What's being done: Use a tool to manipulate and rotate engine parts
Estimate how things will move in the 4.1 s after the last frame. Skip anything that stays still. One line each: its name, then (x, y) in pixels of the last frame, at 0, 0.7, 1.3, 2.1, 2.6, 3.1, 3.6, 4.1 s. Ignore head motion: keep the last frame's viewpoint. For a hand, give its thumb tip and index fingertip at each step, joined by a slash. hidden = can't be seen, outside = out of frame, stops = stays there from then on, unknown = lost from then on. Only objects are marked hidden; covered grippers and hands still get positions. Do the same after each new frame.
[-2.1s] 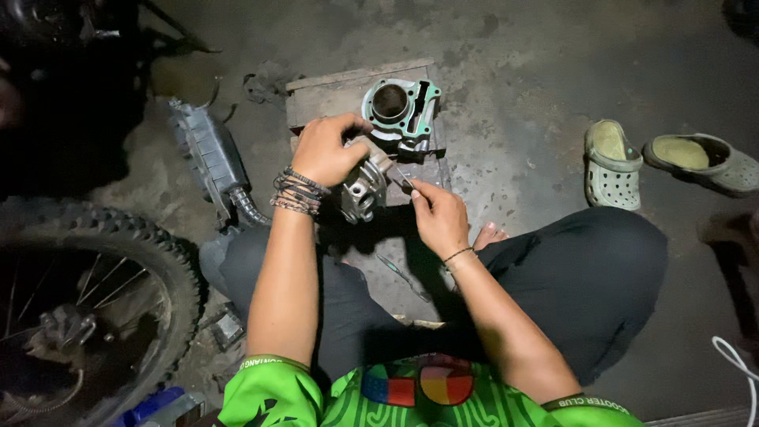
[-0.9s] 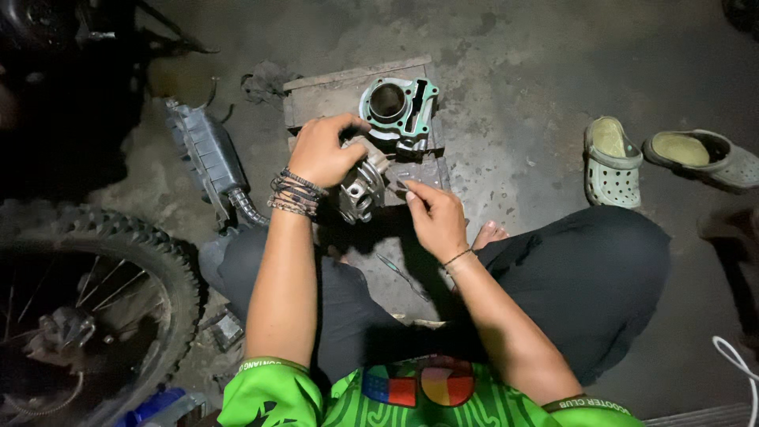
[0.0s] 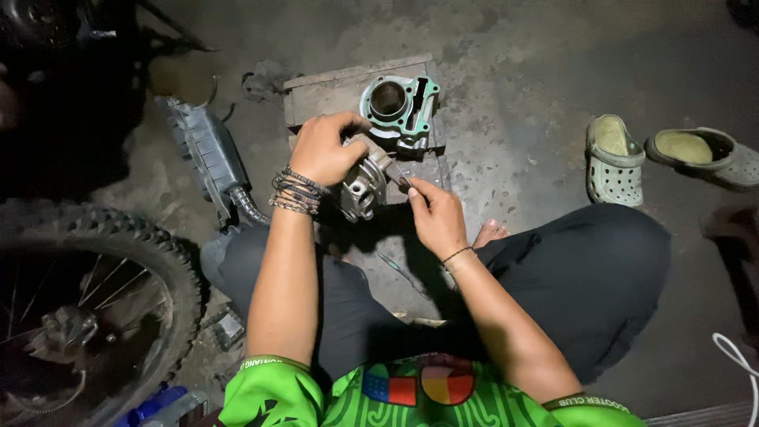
metal T-handle wrench: (423, 209) (411, 220) (404, 221) (414, 213) stops
left hand: (365, 144)/(369, 130) (361, 143)/(366, 126) (345, 121)/(348, 134) (359, 142)/(360, 151) stops
right hand: (415, 194)/(405, 183) (387, 204)/(383, 192) (374, 197)/(376, 194) (384, 196)/(387, 188) (411, 190)/(403, 170) (402, 195)/(395, 180) (405, 192)/(391, 170) (407, 192)/(393, 170)

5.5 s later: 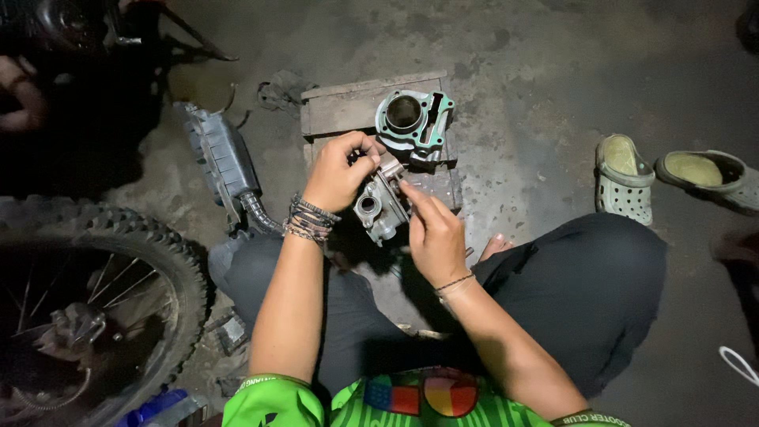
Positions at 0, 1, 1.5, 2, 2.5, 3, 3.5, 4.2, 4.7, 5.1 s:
metal T-handle wrench: (431, 228) (436, 225) (438, 225) (435, 227) (436, 225) (447, 227) (459, 221) (452, 222) stops
right hand: (420, 211)/(399, 186) (426, 213)/(405, 187) (430, 212)/(410, 183) (426, 216)/(405, 186) (424, 219)/(402, 190) (430, 219)/(411, 193) (445, 221)/(422, 192) (438, 218)/(411, 191) stops

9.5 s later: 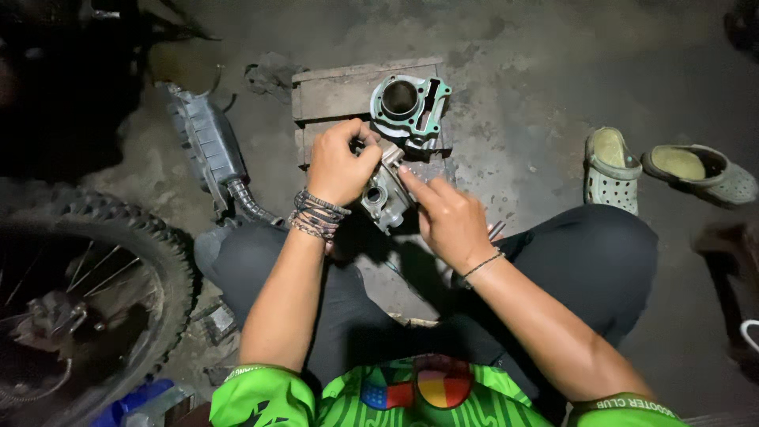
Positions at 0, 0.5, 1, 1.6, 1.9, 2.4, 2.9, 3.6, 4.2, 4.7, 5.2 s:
right hand: (428, 207)/(403, 174) (428, 204)/(404, 175) (433, 197)/(407, 168) (435, 196)/(409, 167) (432, 200)/(406, 171) (432, 197)/(408, 170) (432, 195)/(408, 167) (435, 198)/(412, 169) (437, 192)/(410, 162) (428, 190)/(403, 162) (433, 188)/(409, 160)

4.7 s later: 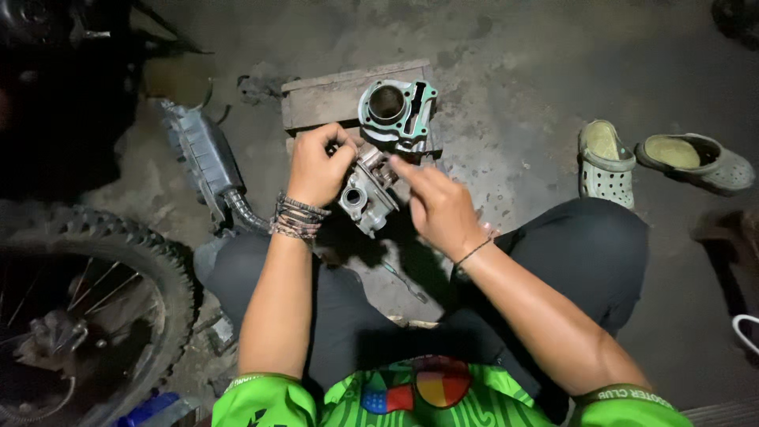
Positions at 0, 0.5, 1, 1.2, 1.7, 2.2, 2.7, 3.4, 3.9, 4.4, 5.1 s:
silver engine cylinder head: (368, 190) (367, 190) (364, 189) (365, 189) (353, 185) stops
metal T-handle wrench: (436, 198) (437, 195) (435, 193) (442, 186) (448, 151) (446, 155) (445, 158) (461, 148) (457, 150) (446, 156) (450, 153)
right hand: (419, 192)/(392, 165) (423, 190)/(398, 163) (405, 180)/(392, 171) (413, 168)/(405, 166) (412, 152)/(431, 162) (401, 157)/(424, 162) (397, 167)/(415, 172) (412, 156)/(434, 160) (406, 152)/(428, 158) (395, 161)/(415, 166) (400, 155)/(419, 160)

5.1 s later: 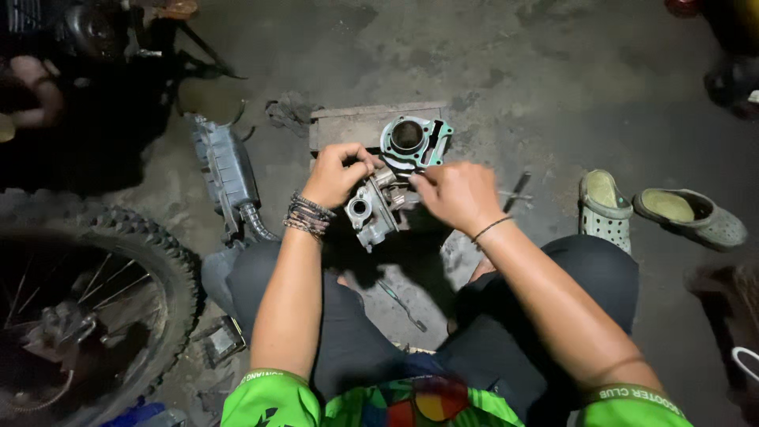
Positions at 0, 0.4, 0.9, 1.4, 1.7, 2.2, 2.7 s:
silver engine cylinder head: (375, 205) (361, 205) (350, 190) (342, 183) (344, 175) (349, 168) (339, 175)
metal T-handle wrench: (463, 185) (474, 188) (413, 211) (406, 204) (406, 190) (407, 181) (398, 194)
left hand: (370, 167)/(375, 169) (354, 167)/(358, 170) (321, 157)/(327, 158) (308, 156)/(315, 158) (307, 151)/(314, 151) (311, 155)/(319, 158) (306, 184)/(310, 178)
right hand: (417, 183)/(433, 189) (432, 177)/(440, 185) (371, 207)/(384, 207) (364, 197)/(369, 191) (370, 184)/(369, 170) (373, 177)/(372, 162) (369, 198)/(367, 165)

